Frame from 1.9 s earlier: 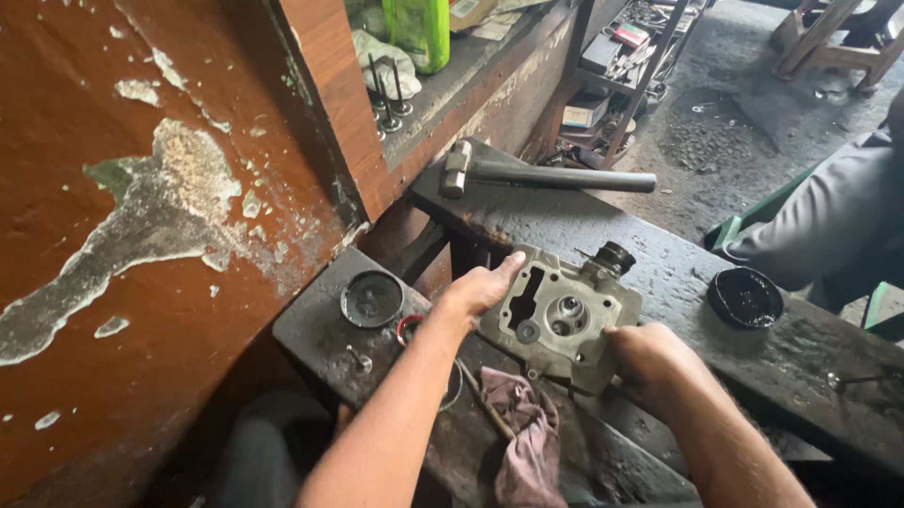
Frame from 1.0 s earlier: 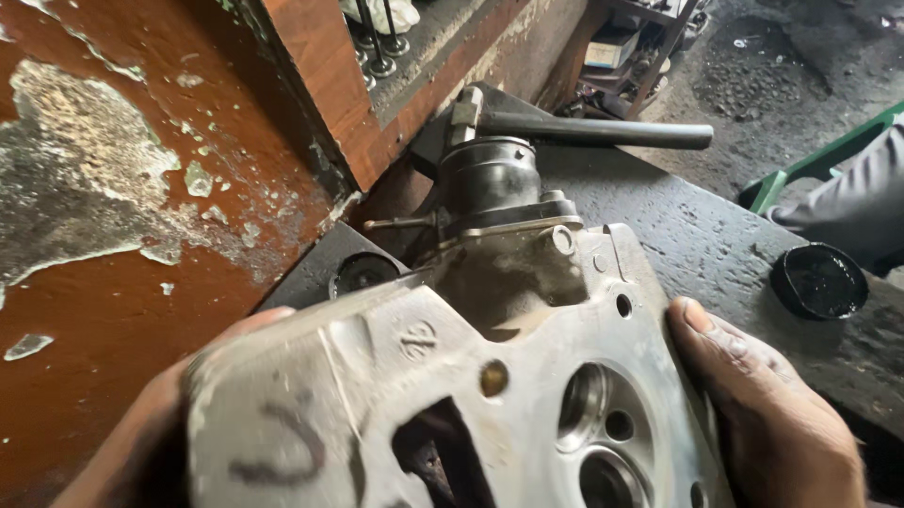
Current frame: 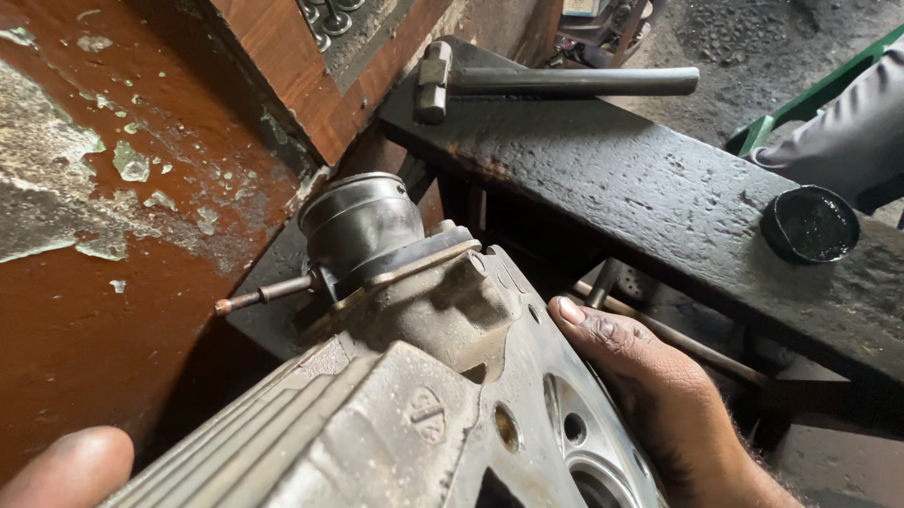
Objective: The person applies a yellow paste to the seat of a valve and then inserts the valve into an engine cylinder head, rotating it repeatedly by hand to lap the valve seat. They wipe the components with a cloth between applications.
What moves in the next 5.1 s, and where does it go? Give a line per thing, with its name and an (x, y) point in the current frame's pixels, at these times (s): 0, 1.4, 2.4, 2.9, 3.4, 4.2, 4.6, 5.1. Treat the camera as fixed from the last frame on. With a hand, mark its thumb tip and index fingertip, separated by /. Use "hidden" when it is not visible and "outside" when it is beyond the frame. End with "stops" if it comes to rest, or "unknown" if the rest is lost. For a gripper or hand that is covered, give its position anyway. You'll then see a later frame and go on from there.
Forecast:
aluminium engine cylinder head: (417, 388) (454, 362) (481, 393) (646, 346) (676, 269) (590, 274) (586, 279) (580, 272)
pink cloth rag: (555, 445) (555, 445) (555, 445) (555, 445) (555, 445) (555, 445) (555, 445) (565, 394)
steel engine valve: hidden hidden outside (718, 370) (736, 260) (569, 288) (559, 298) (556, 295)
left hand: (280, 330)/(257, 299) (330, 405)/(305, 367) (353, 480)/(333, 435) (589, 406)/(581, 363) (616, 310)/(605, 300) (509, 217)/(498, 252) (516, 215)/(479, 247) (594, 443)/(555, 404)
right hand: (570, 311)/(522, 326) (725, 338)/(671, 316) (611, 266)/(577, 289) (637, 198)/(644, 216) (694, 156)/(722, 133) (656, 242)/(683, 285) (657, 241)/(671, 288) (661, 213)/(643, 252)

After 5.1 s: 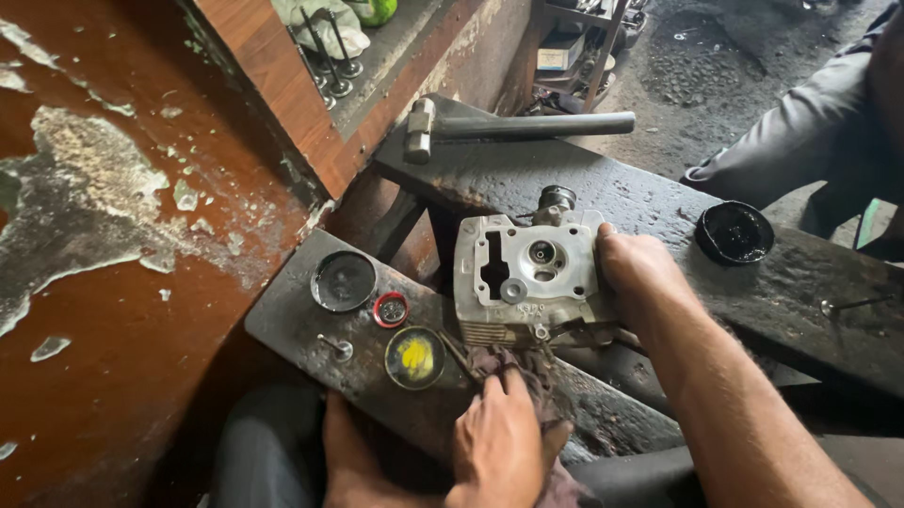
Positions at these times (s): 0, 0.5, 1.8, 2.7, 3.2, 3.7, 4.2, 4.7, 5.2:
aluminium engine cylinder head: (534, 275) (536, 279) (529, 295) stops
pink cloth rag: (525, 375) (548, 453) (519, 338) (581, 335) (595, 258) (458, 315) (453, 398) (453, 421) (467, 421)
steel engine valve: (513, 291) (513, 291) hidden hidden (518, 286) (422, 316) (387, 302) (285, 343) (418, 344)
left hand: (558, 425)/(525, 394) (565, 462)/(537, 454) (489, 266)/(490, 269) (528, 327)/(513, 296) (529, 296)/(498, 271) (435, 327)/(367, 298) (358, 342)/(382, 314) (308, 352)/(329, 341) (379, 419)/(366, 328)
right hand: (603, 227)/(595, 262) (622, 245)/(624, 271) (547, 287)/(520, 285) (550, 265)/(550, 278) (591, 233)/(570, 229) (467, 354)/(472, 317) (435, 355)/(420, 366) (452, 353)/(423, 351) (501, 384)/(456, 331)

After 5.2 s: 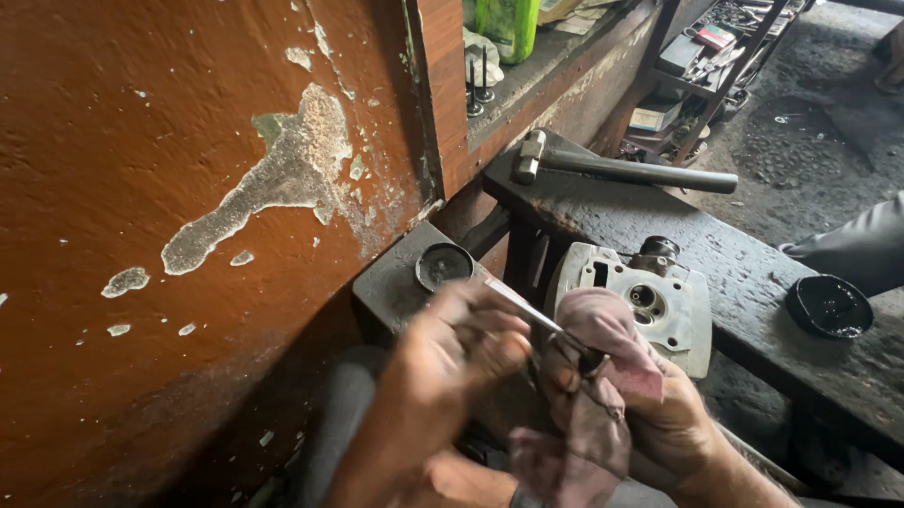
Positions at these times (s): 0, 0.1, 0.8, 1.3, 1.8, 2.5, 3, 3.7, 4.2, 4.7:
pink cloth rag: (596, 381) (618, 354) (538, 365) (555, 394) (551, 423) (528, 408) (554, 408) (602, 431) (670, 429) (670, 429)
steel engine valve: (544, 322) (559, 283) (479, 311) (435, 353) (487, 425) (483, 358) (539, 357) (352, 389) hidden hidden
left hand: (538, 356)/(514, 296) (554, 384)/(547, 346) (507, 327)/(516, 346) (440, 299)/(457, 338) (508, 335)/(532, 395) (424, 273)/(465, 326) (506, 323)/(525, 310) (360, 340)/(367, 330) (349, 388)/(311, 400) (353, 387)/(314, 396)
right hand: (617, 366)/(573, 320) (632, 356)/(592, 311) (543, 384)/(522, 375) (676, 414)/(623, 399) (565, 423)/(556, 400) (571, 411)/(544, 396) (567, 390)/(552, 355) (599, 463)/(580, 423) (526, 405)/(525, 397) (518, 389)/(504, 373)

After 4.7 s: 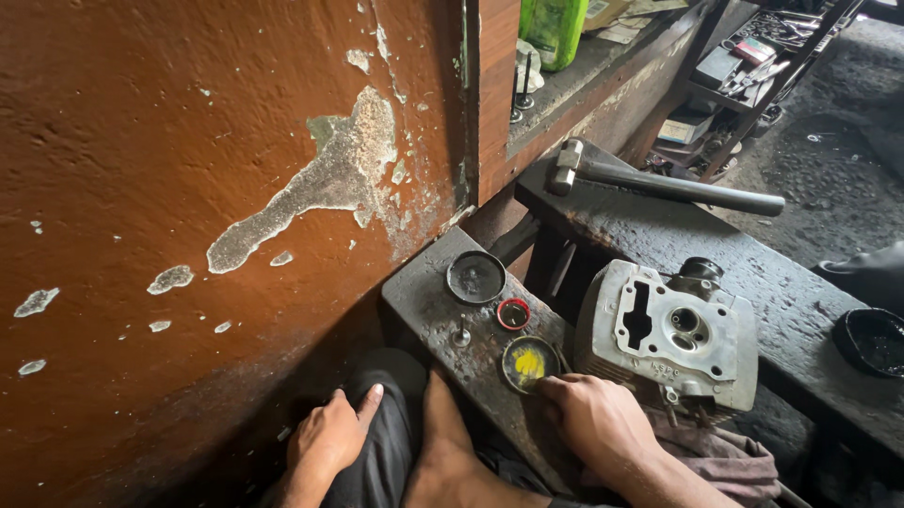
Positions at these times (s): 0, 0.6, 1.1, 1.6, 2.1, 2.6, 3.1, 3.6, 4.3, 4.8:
steel engine valve: hidden hidden hidden hidden hidden hidden hidden (461, 318) (504, 311) (530, 331)
left hand: (377, 389)/(337, 394) (496, 420)/(477, 401) (510, 474)/(493, 467) outside/(505, 499) outside/(476, 484) (501, 497)/(488, 478) (508, 499)/(501, 483) (458, 303)/(460, 282) (488, 300)/(481, 278) (516, 320)/(514, 308)
right hand: (552, 407)/(537, 389) (554, 415)/(539, 401) (555, 420)/(536, 381) (586, 380)/(576, 358) (579, 475)/(578, 437) (579, 483)/(570, 442) (580, 475)/(558, 423) (554, 391)/(558, 363) (586, 325)/(507, 384) (610, 342)/(567, 368)

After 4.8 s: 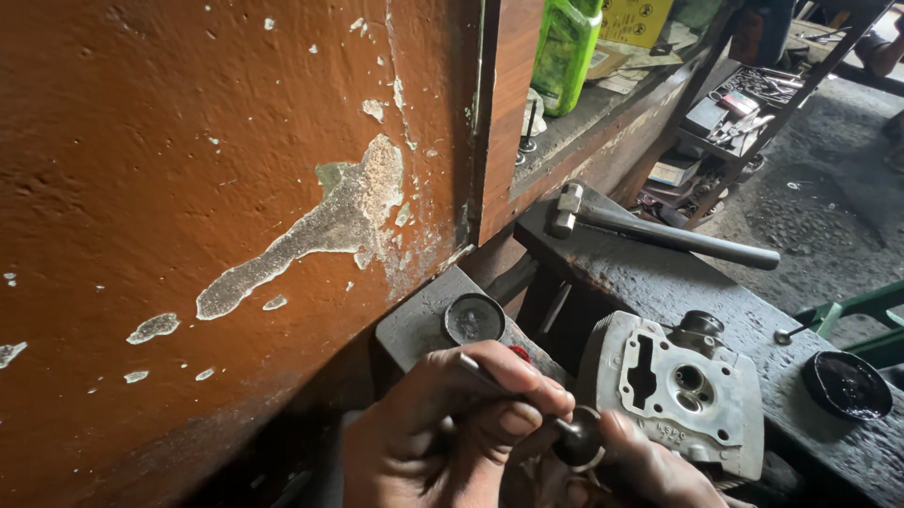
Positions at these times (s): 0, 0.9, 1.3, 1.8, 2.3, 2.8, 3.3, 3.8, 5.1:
steel engine valve: (544, 415) (579, 414) (571, 404) (586, 400) (569, 410) (570, 404) (574, 399) (579, 392) (392, 441)
left hand: (529, 401)/(527, 389) (564, 403)/(559, 395) (562, 394)/(555, 390) (563, 395)/(539, 378) (565, 402)/(538, 368) (556, 388)/(537, 366) (574, 387)/(553, 367) (582, 386)/(554, 365) (386, 434)/(384, 426)
right hand: (608, 400)/(563, 424) (599, 454)/(571, 415) (608, 470)/(605, 401) (581, 476)/(576, 398) (614, 453)/(591, 384) (590, 439)/(579, 387) (593, 476)/(623, 393) (616, 423)/(604, 383) (751, 390)/(694, 351)

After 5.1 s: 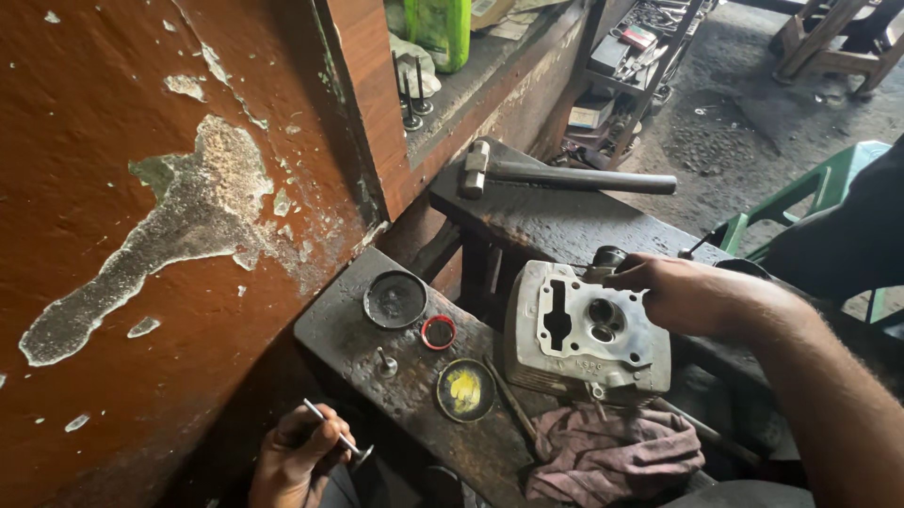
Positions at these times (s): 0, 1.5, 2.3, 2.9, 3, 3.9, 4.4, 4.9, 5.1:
pink cloth rag: (614, 452) (614, 452) (614, 452) (614, 452) (614, 452) (614, 452) (627, 424) (612, 435) (580, 449)
steel engine valve: (339, 433) (373, 438) (328, 360) (369, 357) (364, 364) (362, 395) (309, 309) (441, 316) (454, 323)
left hand: (331, 428)/(329, 420) (368, 429)/(370, 422) (310, 358)/(304, 343) (337, 353)/(335, 320) (332, 359)/(331, 329) (341, 395)/(342, 360) (284, 304)/(290, 292) (426, 302)/(425, 292) (442, 315)/(441, 319)
right hand: (661, 305)/(611, 280) (494, 357)/(441, 324) (495, 382)/(422, 298) (513, 498)/(429, 355) (519, 501)/(422, 349) (559, 465)/(495, 372) (610, 441)/(591, 418) (558, 453)/(551, 445) (548, 452)/(529, 403)

